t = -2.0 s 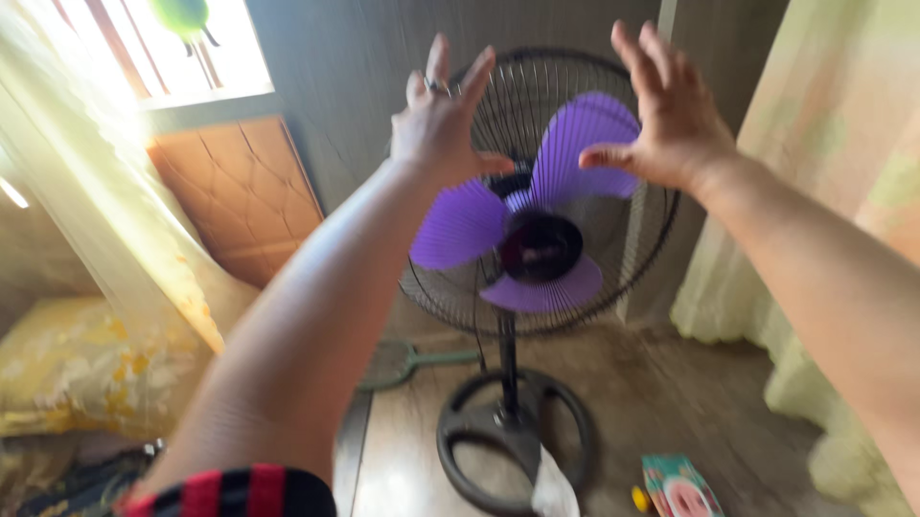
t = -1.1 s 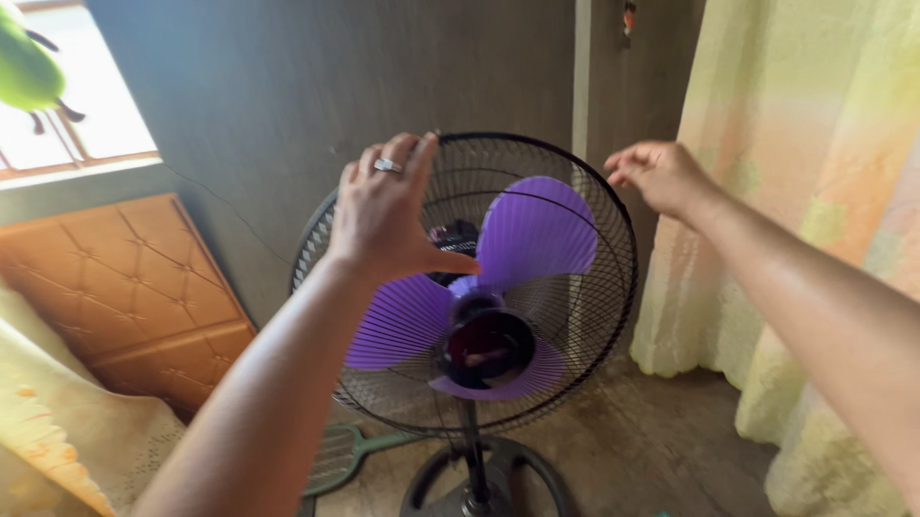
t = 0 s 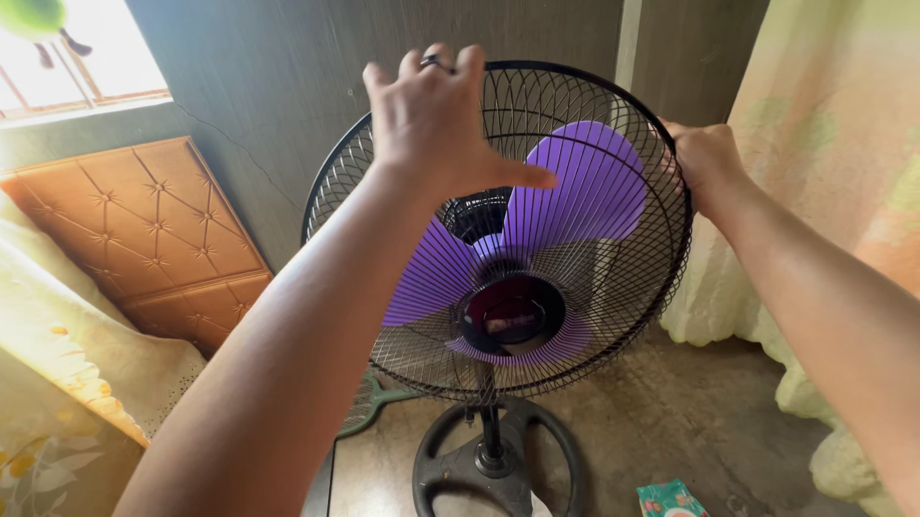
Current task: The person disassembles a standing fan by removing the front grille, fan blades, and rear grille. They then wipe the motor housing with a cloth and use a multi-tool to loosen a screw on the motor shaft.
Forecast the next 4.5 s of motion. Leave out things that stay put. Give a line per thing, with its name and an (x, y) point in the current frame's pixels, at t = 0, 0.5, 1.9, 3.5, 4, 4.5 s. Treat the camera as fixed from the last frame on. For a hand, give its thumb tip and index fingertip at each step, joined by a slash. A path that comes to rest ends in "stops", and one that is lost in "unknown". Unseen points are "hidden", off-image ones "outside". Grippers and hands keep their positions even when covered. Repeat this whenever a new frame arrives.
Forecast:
black wire front fan grille: (503, 258) (504, 249) (530, 253) (541, 235) (543, 236) (523, 257)
left hand: (540, 189)/(468, 59) (603, 203)/(585, 51) (299, 229)/(315, 285) (429, 346)/(443, 368) (421, 351)/(435, 366) (362, 356)/(407, 363)
right hand: (660, 127)/(651, 129) (672, 121)/(677, 149) (348, 177)/(373, 118) unknown

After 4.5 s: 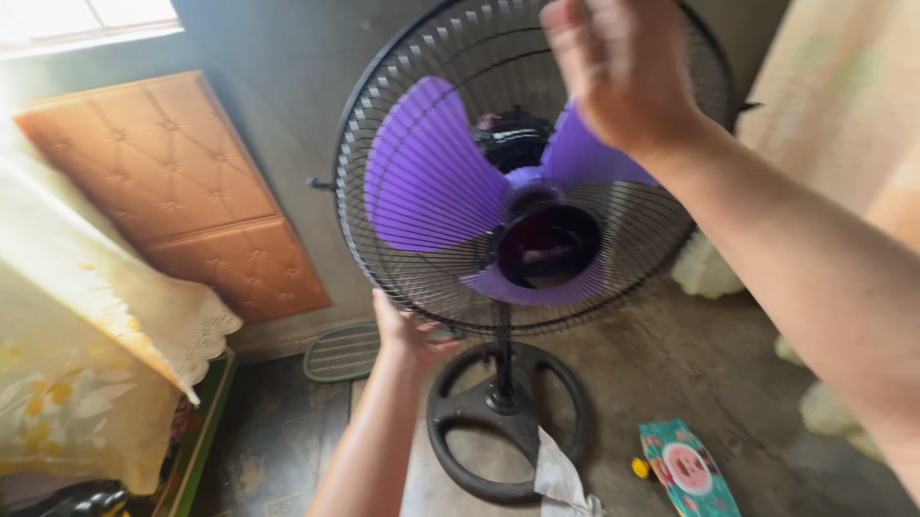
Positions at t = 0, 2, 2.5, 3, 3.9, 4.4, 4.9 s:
black wire front fan grille: (543, 194) (515, 181) (549, 184) (575, 196) (641, 504) (579, 514) (573, 511)
right hand: (567, 29)/(576, 43) (619, 290)/(607, 306) (719, 203)/(675, 220) (759, 210)/(703, 232) outside/(800, 497) outside outside

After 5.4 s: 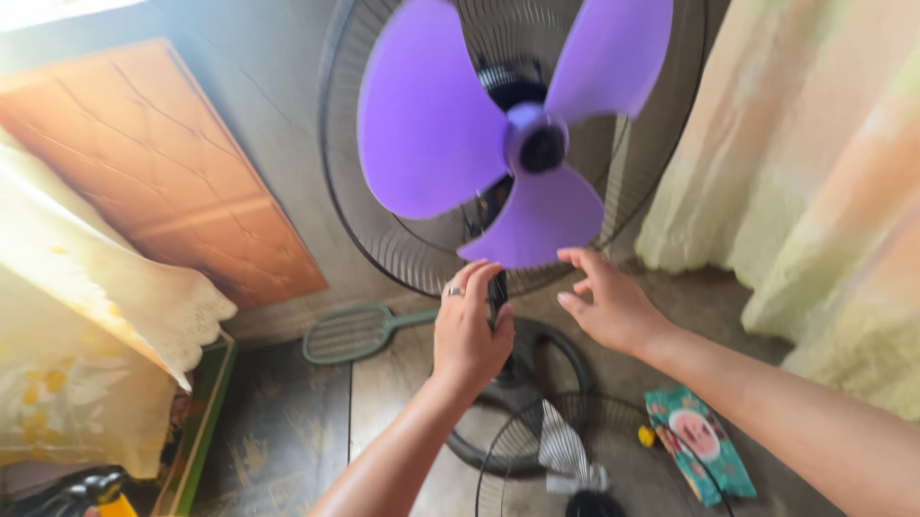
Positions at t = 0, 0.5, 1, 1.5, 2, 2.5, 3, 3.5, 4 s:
small black blade cap: (542, 148) (534, 150) (532, 146) (532, 147) (537, 150) (537, 154) (551, 185) hidden hidden
left hand: (506, 307)/(495, 265) (491, 165)/(500, 109) (492, 157)/(496, 111) (492, 164)/(491, 115) (491, 165)/(491, 121) (492, 168)/(492, 117) (493, 171)/(494, 115) (500, 150)/(495, 108) (501, 228)/(494, 214)
right hand: (564, 299)/(566, 254) (521, 136)/(545, 192) (523, 178)/(565, 158) (537, 132)/(546, 176) (540, 173)/(555, 142) (536, 169)/(575, 158) (536, 185)/(570, 138) (540, 170)/(571, 127) (507, 180)/(522, 100)

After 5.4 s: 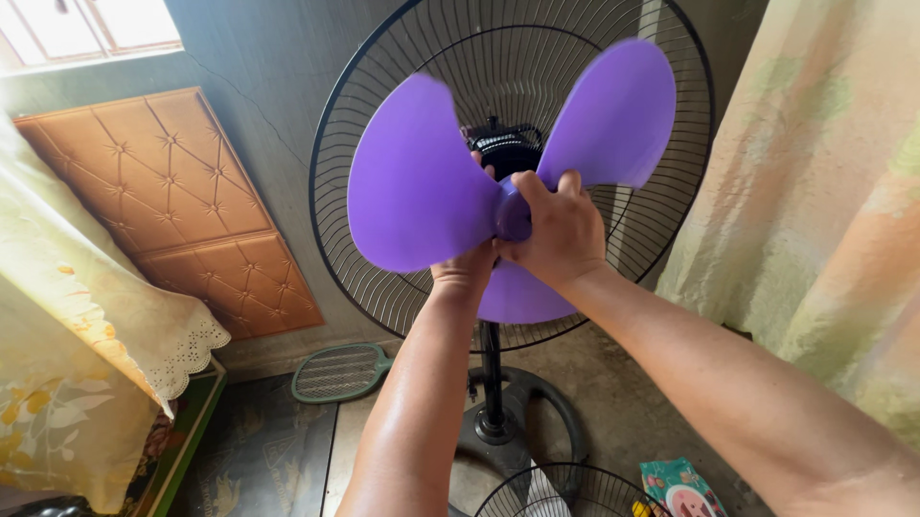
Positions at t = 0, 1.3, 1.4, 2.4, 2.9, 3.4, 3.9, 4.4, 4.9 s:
black wire front fan grille: (572, 497) (572, 497) (572, 497) outside outside outside stops
purple three-blade fan propeller: (515, 210) (612, 431) (635, 475) outside outside outside outside stops
black wire rear fan grille: (510, 158) (510, 158) (510, 158) (510, 158) (510, 158) (510, 158) (510, 158) (510, 158) (480, 181)
left hand: (490, 206)/(485, 166) (566, 431)/(562, 406) (552, 467)/(553, 427) outside outside outside/(439, 502) outside/(559, 453) (494, 317)/(481, 271) (474, 260)/(470, 160)
right hand: (502, 250)/(516, 179) (616, 442)/(627, 378) (637, 469)/(647, 405) outside/(594, 465) outside/(585, 511) outside/(592, 513) (572, 501)/(577, 451) (516, 272)/(530, 246) (480, 223)/(531, 202)

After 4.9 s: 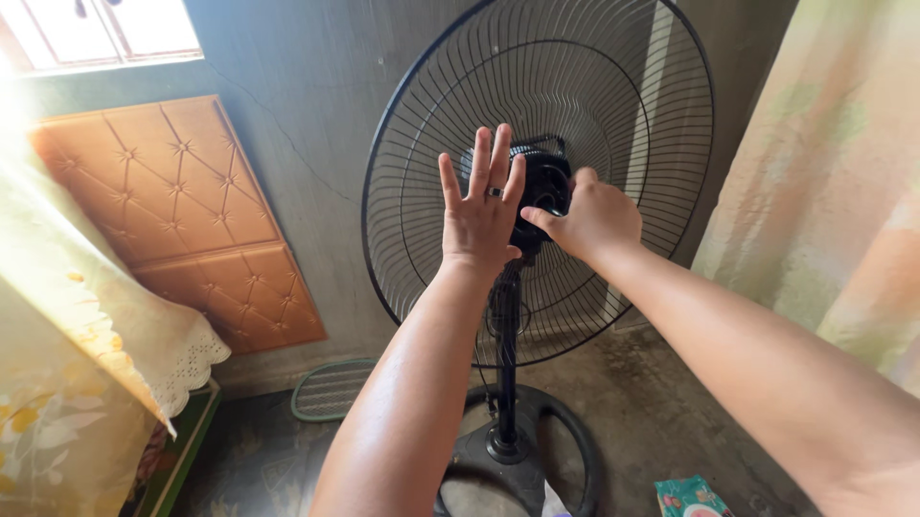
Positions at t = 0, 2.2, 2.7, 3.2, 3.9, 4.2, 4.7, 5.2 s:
right hand: (528, 219)/(576, 198) (524, 209)/(553, 220) (529, 215)/(574, 212) (537, 227)/(552, 200) (525, 215)/(568, 206) (536, 225)/(554, 201) (522, 216)/(562, 181) (534, 228)/(538, 194)

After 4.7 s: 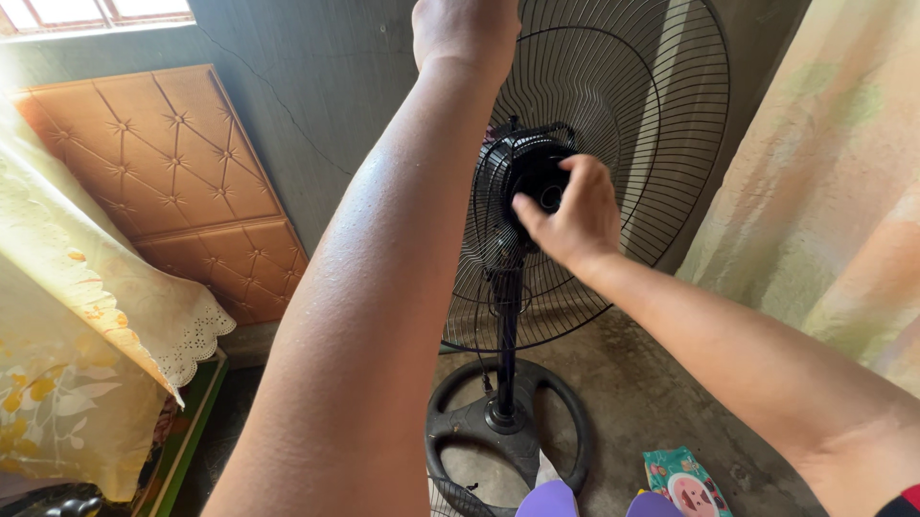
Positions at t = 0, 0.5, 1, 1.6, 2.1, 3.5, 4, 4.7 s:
black wire rear fan grille: (551, 158) (550, 153) (551, 165) (556, 167) (551, 171) (531, 178) (540, 166) (553, 156)
left hand: (502, 13)/(492, 19) (501, 16)/(491, 10) (488, 26)/outside (479, 40)/outside (472, 37)/outside (501, 240)/(525, 151) (511, 238)/(521, 147) (393, 161)/(389, 160)
right hand: (525, 201)/(568, 166) (537, 213)/(542, 178) (531, 185)/(569, 188) (530, 196)/(571, 181) (536, 213)/(538, 185) (515, 219)/(552, 174) (525, 214)/(551, 174) (548, 213)/(542, 178)

